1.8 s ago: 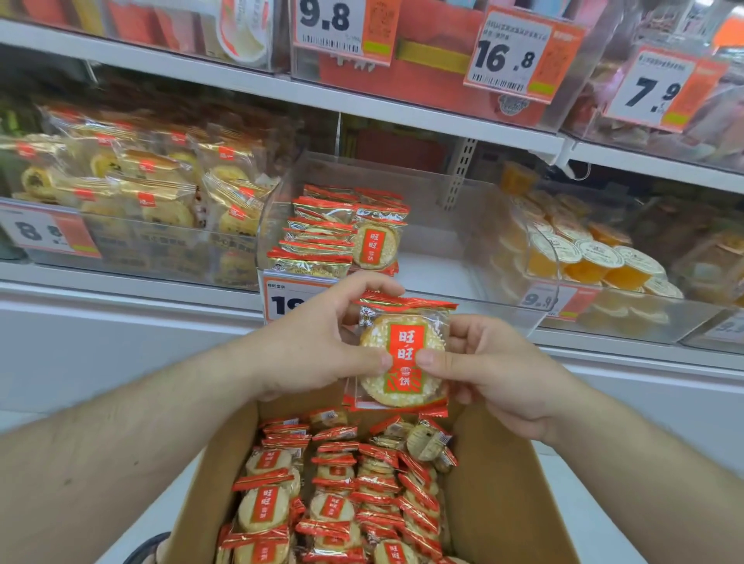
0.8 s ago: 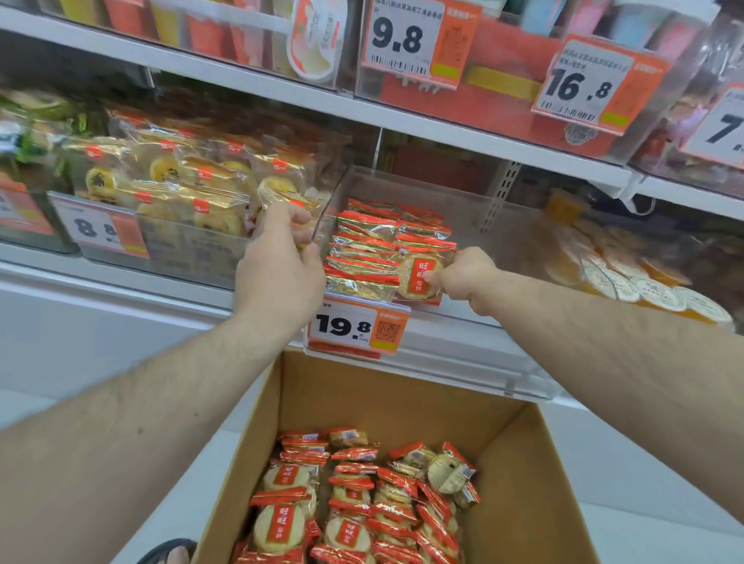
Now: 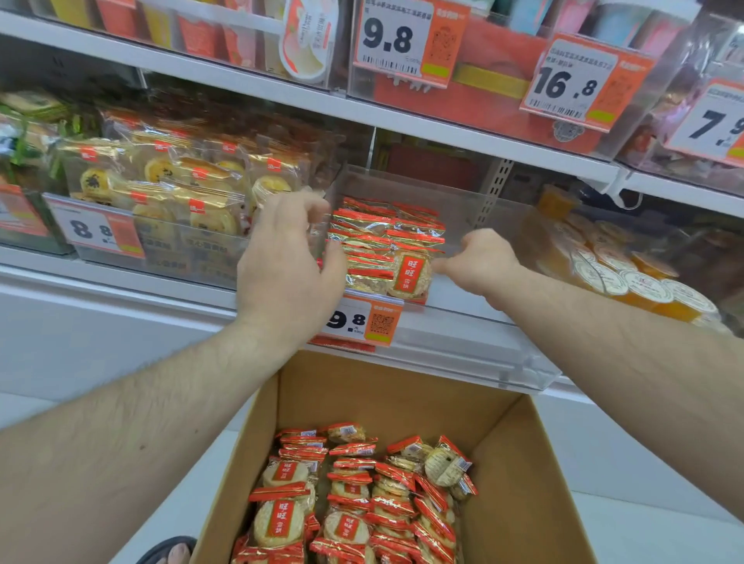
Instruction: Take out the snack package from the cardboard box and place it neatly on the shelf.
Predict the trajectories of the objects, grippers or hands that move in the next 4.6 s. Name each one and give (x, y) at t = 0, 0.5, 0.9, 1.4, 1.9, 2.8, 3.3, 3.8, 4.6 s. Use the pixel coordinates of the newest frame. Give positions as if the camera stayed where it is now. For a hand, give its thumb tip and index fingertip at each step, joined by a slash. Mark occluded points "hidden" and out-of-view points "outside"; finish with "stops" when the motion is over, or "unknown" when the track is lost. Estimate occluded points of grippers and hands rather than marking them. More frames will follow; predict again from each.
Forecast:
red-trimmed rice cracker packet: (346, 527) (346, 527) (348, 525) (368, 492) (340, 435) (419, 427) hidden hidden hidden
red-trimmed rice cracker packet: hidden (353, 563) (353, 563) (353, 563) (349, 558) (436, 428) (458, 379) (482, 234) (409, 280)
left hand: (337, 234)/(326, 204) (387, 458)/(390, 452) (343, 479)/(349, 476) (358, 462)/(342, 425) (322, 433)/(348, 385) (401, 450)/(436, 386) (442, 383)/(460, 294) (352, 247)/(341, 202) (304, 241)/(307, 215)
right hand: (435, 261)/(460, 262) (408, 458)/(409, 465) (324, 516)/(354, 546) (369, 497)/(363, 497) (335, 545)/(367, 554) (435, 436)/(425, 420) (460, 389)/(449, 359) (475, 245)/(479, 238) (405, 293)/(424, 271)

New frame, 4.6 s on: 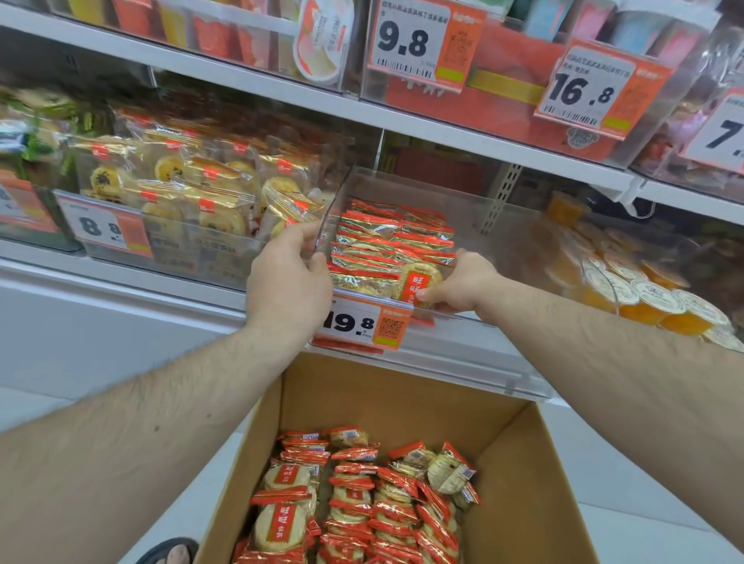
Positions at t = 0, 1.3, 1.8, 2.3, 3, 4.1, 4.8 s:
red-trimmed rice cracker packet: hidden outside (339, 465) (306, 441) (379, 440) hidden hidden
red-trimmed rice cracker packet: (280, 523) (280, 523) (280, 523) (286, 527) (435, 464) (466, 444) (445, 290)
left hand: (315, 243)/(319, 218) (360, 516)/(367, 496) (342, 444)/(357, 406) (291, 424)/(332, 401) (353, 450)/(398, 401) (440, 449)/(462, 314) (360, 271)/(341, 218)
right hand: (414, 298)/(433, 276) outside (327, 455)/(354, 432) (279, 529)/(303, 525) (432, 479)/(417, 451) (461, 437)/(463, 410) (447, 298)/(459, 285)

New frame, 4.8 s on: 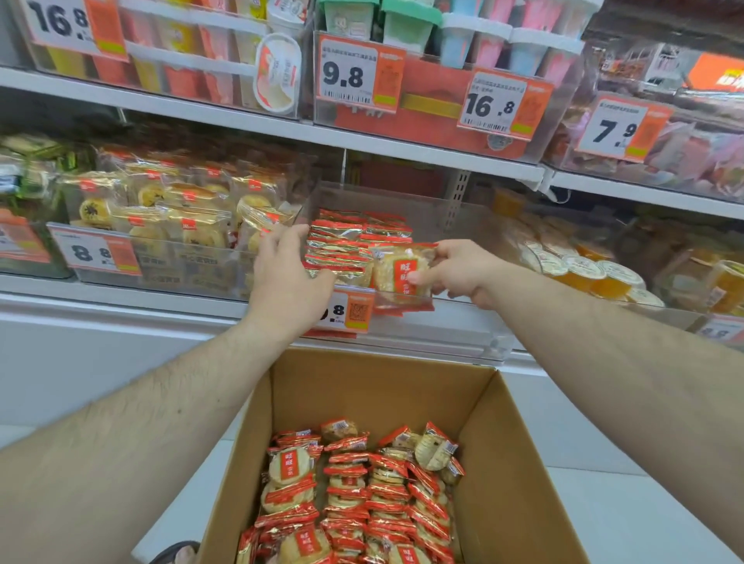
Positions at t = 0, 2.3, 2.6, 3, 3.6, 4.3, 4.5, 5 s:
red-trimmed rice cracker packet: (402, 276) (391, 290) stops
red-trimmed rice cracker packet: hidden (404, 525) (337, 467) (305, 455) (326, 424) hidden hidden hidden
red-trimmed rice cracker packet: (305, 544) (305, 544) (305, 544) (303, 550) (400, 434) (413, 370) (416, 366) (455, 249)
left hand: (328, 265)/(308, 223) (357, 474)/(355, 447) (341, 442)/(352, 420) (296, 460)/(332, 427) (313, 442)/(357, 381) (404, 387)/(438, 286) (408, 381)/(446, 277) (329, 262)/(325, 223)
right hand: (406, 283)/(416, 272) (391, 524)/(390, 519) (330, 462)/(329, 443) (303, 538)/(322, 529) (412, 451)/(397, 429) (420, 378)/(434, 321) (426, 365)/(417, 335) (457, 261)/(462, 224)

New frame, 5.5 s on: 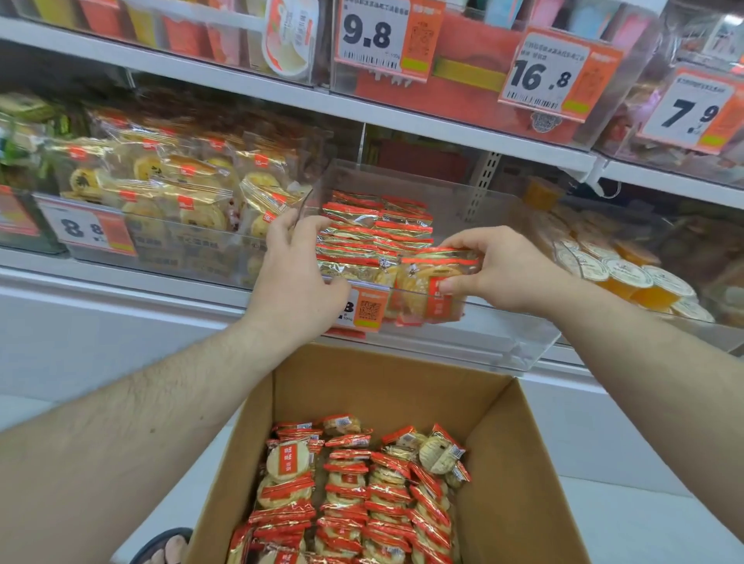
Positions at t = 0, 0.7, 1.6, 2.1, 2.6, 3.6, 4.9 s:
red-trimmed rice cracker packet: (432, 291) (403, 313) stops
left hand: (338, 275)/(327, 214) (340, 280)/(329, 222) (352, 247)/(325, 212) (306, 224)/(302, 196) (296, 234)/(303, 206) (335, 239)/(304, 207) (397, 462)/(393, 442)
right hand: (434, 287)/(433, 253) (412, 279)/(418, 280) (434, 217)/(414, 274) (432, 193)/(426, 248) (426, 188)/(412, 217) (407, 216)/(395, 261) (412, 534)/(434, 526)

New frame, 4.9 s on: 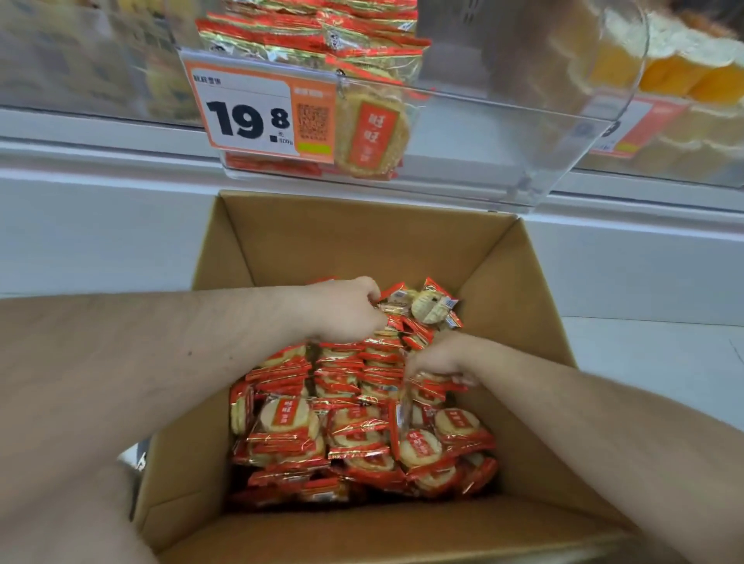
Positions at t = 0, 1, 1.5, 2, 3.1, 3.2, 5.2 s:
red-trimmed rice cracker packet: (428, 390) (334, 330) (368, 274) hidden hidden hidden hidden
red-trimmed rice cracker packet: hidden (414, 415) (420, 269) (439, 148) (435, 40) stops
left hand: (384, 315)/(380, 297) (350, 297)/(361, 292) (380, 193)/(404, 230) (446, 135)/outside (429, 86)/(394, 79) (427, 84)/(395, 79) (392, 299)/(379, 309)
right hand: (405, 377)/(427, 369) (404, 393)/(406, 390) (440, 267)/(420, 257) (445, 159)/(436, 142) (441, 43)/(452, 46) (442, 44)/(441, 41) (394, 340)/(399, 341)

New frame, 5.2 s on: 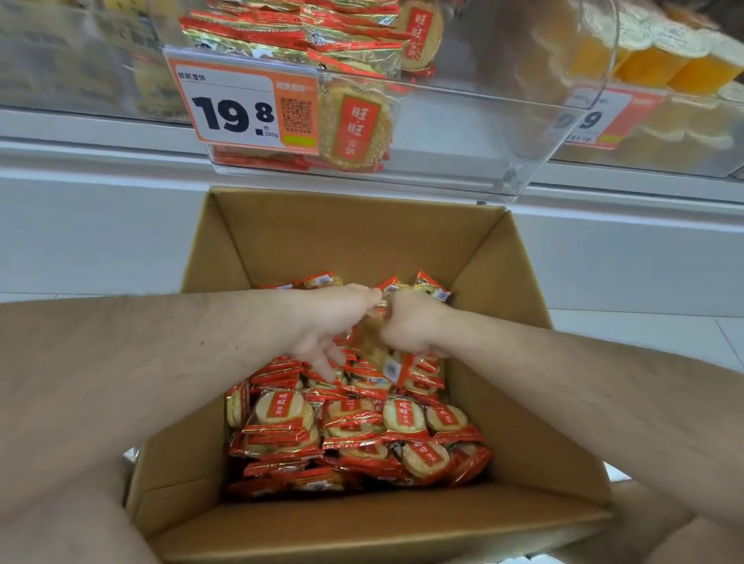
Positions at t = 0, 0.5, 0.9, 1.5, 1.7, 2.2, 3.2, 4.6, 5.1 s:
red-trimmed rice cracker packet: (379, 347) (375, 332) (371, 319) (363, 295) hidden hidden hidden hidden hidden
red-trimmed rice cracker packet: (403, 415) (404, 416) (407, 379) (416, 279) (405, 270) (440, 151) (418, 36) stops
right hand: (383, 332)/(389, 333) (391, 409)/(401, 401) unknown

